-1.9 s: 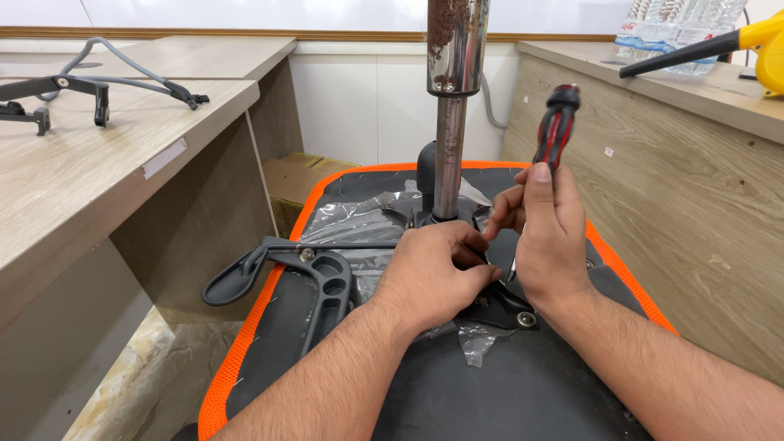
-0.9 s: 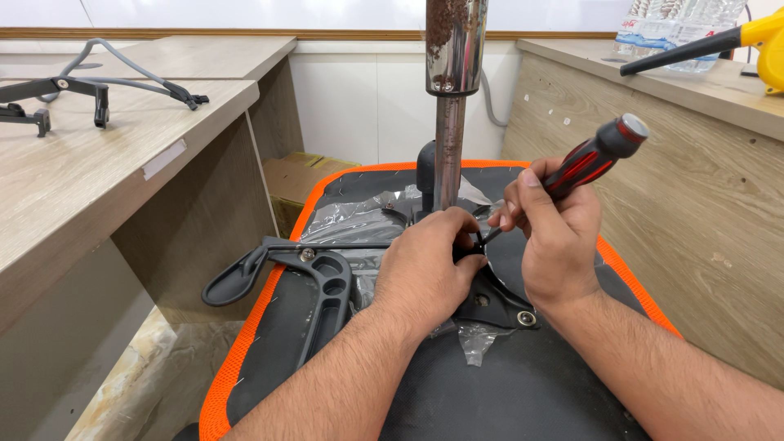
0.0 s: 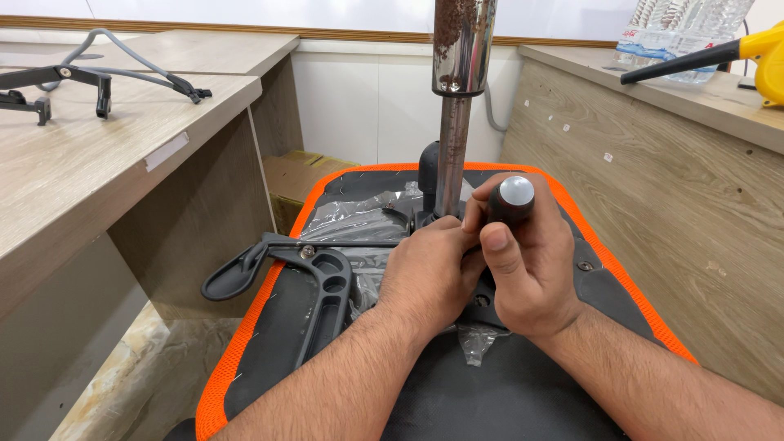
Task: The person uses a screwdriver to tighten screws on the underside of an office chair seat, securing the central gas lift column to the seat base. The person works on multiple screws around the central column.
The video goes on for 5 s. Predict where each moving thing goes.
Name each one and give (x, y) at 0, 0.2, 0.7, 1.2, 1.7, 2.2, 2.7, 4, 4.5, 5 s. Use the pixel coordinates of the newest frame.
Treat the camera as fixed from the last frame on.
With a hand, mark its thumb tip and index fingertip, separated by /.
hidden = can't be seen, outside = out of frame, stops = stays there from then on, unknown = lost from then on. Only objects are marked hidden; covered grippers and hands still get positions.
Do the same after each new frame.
red and black screwdriver: (505, 209) (517, 207) (549, 210) (552, 216) (543, 208) (535, 218) (558, 238) (536, 238) (543, 252) (518, 327)
left hand: (487, 254)/(480, 243) (491, 256)/(477, 247) (485, 250)/(468, 241) (399, 182)/(410, 217) (427, 210)/(419, 215) (451, 261)/(416, 215) (450, 266)/(418, 218) (444, 264)/(416, 218) (447, 271)/(413, 219) (434, 267)/(409, 214)
right hand: (491, 236)/(481, 204) (513, 226)/(492, 206) (616, 204)/(546, 195) (650, 150)/(577, 194) (626, 163)/(578, 180) (610, 166)/(573, 191) (586, 213)/(555, 252) (562, 202)/(522, 247) (582, 187)/(542, 264) (468, 292)/(491, 314)

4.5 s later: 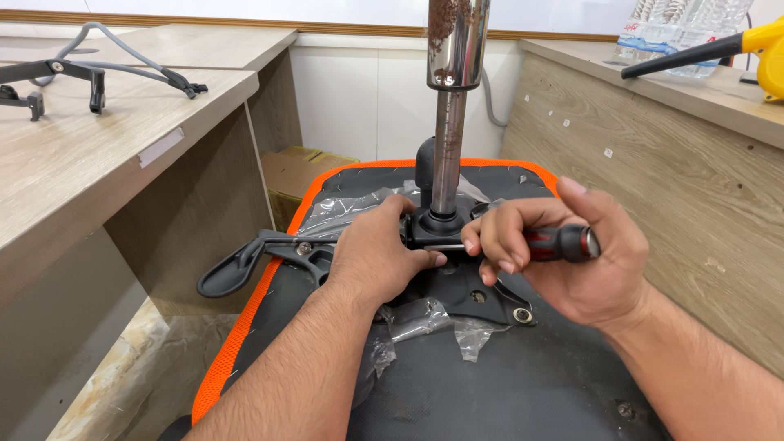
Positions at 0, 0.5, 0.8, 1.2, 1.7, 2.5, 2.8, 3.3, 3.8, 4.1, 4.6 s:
red and black screwdriver: (537, 244) (513, 320) (505, 303) (502, 259) (516, 205) (524, 209) (534, 205) (526, 212) (510, 216) (545, 190) (555, 196)
left hand: (443, 265)/(409, 213) (430, 260)/(405, 208) (445, 267)/(423, 202) (457, 263)/(429, 202) (461, 243)/(424, 205) (465, 251)/(426, 211) (467, 246)/(428, 210) (463, 247)/(427, 205) (468, 240)/(425, 205) (448, 214)/(420, 203) (447, 229)/(432, 204)
right hand: (576, 178)/(536, 257) (462, 285)/(486, 307) (480, 226)/(497, 268) (519, 178)/(510, 225) (599, 132)/(516, 178) (604, 150)/(523, 200) (634, 138)/(538, 202) (593, 158)/(525, 204) (575, 155)/(520, 209) (641, 146)/(592, 192) (605, 153)/(600, 192)

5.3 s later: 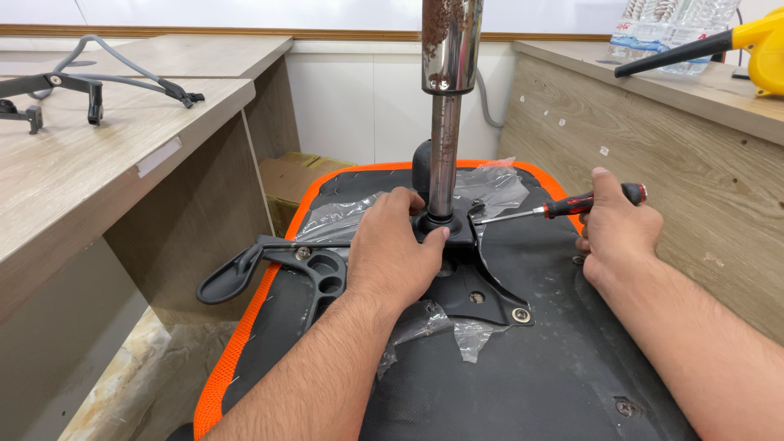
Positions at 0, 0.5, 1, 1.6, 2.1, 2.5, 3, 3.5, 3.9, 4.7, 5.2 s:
red and black screwdriver: (564, 207) (560, 211) (561, 210) (560, 214) (559, 211) (582, 232) (589, 233) (582, 231) (570, 218) (500, 219) (545, 216)
left hand: (442, 233)/(416, 206) (442, 233)/(419, 211) (441, 233)/(421, 216) (439, 232)/(421, 220) (438, 232)/(421, 216) (521, 316)/(492, 278) (518, 319)/(514, 305) stops
right hand: (599, 171)/(599, 197) (608, 188)/(599, 198) (622, 175)/(609, 190) (611, 188)/(597, 193) (644, 171)/(600, 186) (649, 144)/(606, 176) (685, 149)/(621, 174) (675, 137)/(607, 163) (653, 107)/(580, 143) (488, 147)/(474, 186) (592, 93)/(547, 169)

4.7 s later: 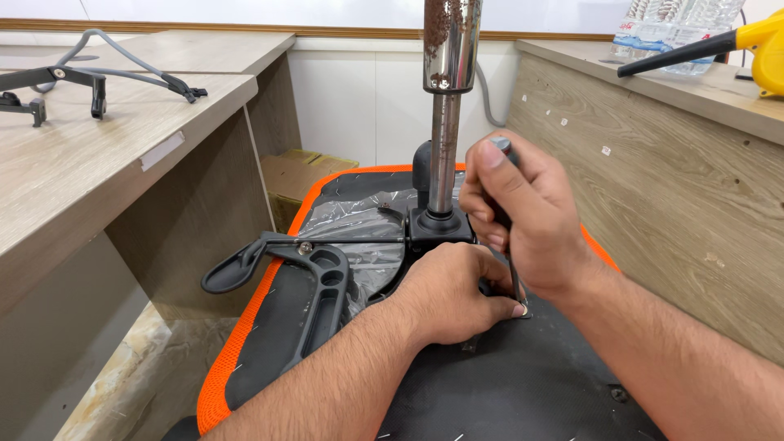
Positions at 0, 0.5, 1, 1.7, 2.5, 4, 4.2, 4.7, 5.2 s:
red and black screwdriver: (502, 217) (547, 214) (536, 217) (536, 218) (543, 219) (542, 208) (543, 207) (536, 217) (549, 212)
left hand: (519, 317)/(512, 300) (520, 319)/(516, 303) (521, 316)/(511, 299) (521, 316)/(511, 300) (536, 271)/(545, 268) (521, 321)/(523, 295) (519, 322)/(517, 300) (532, 291)/(534, 273) (536, 281)/(540, 270)
right hand: (491, 145)/(477, 184) (595, 92)/(550, 167) (548, 119)/(526, 161) (591, 108)/(545, 143) (573, 140)/(541, 156) (505, 210)/(521, 198) (514, 199)/(524, 190) (540, 195)/(516, 176) (516, 210)/(521, 199)

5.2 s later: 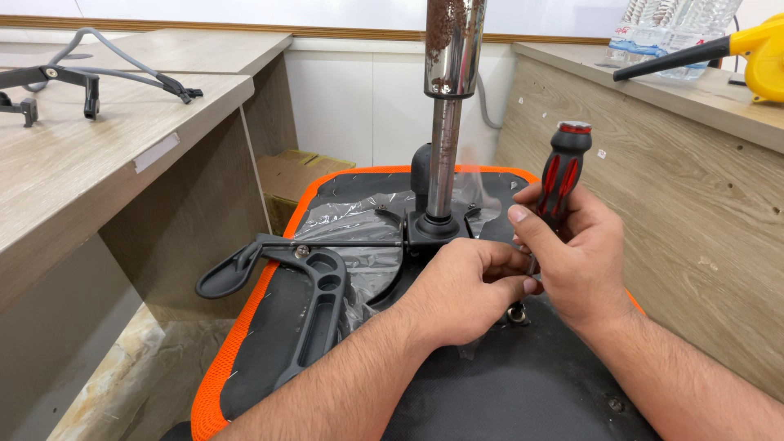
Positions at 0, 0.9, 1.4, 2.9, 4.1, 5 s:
left hand: (536, 284)/(539, 273) (537, 286)/(532, 279) (533, 288)/(534, 284) (535, 290)/(534, 277) (529, 298)/(523, 288) (527, 296)/(523, 286)
right hand: (516, 212)/(522, 201) (511, 215)/(520, 203) (510, 219)/(521, 202) (510, 220)/(523, 200) (508, 217)/(518, 199) (508, 216)/(535, 183)

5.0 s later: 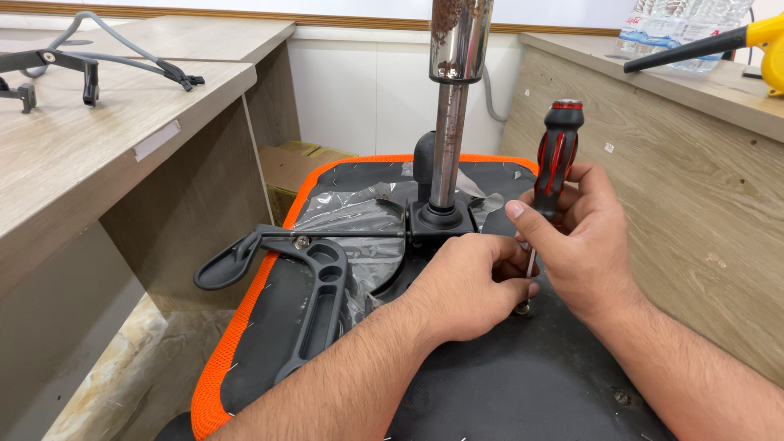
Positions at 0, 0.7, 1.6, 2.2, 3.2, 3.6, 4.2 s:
left hand: (533, 289)/(528, 279) (532, 289)/(528, 279) (536, 292)/(533, 285) (535, 307)/(523, 293) (526, 315)/(518, 294) (530, 316)/(516, 292) (533, 311)/(534, 285)
right hand: (515, 207)/(543, 174) (515, 206)/(538, 172) (563, 182)/(542, 180) (519, 209)/(538, 182) (518, 207)/(528, 198) (517, 204)/(537, 185) (514, 208)/(534, 181)

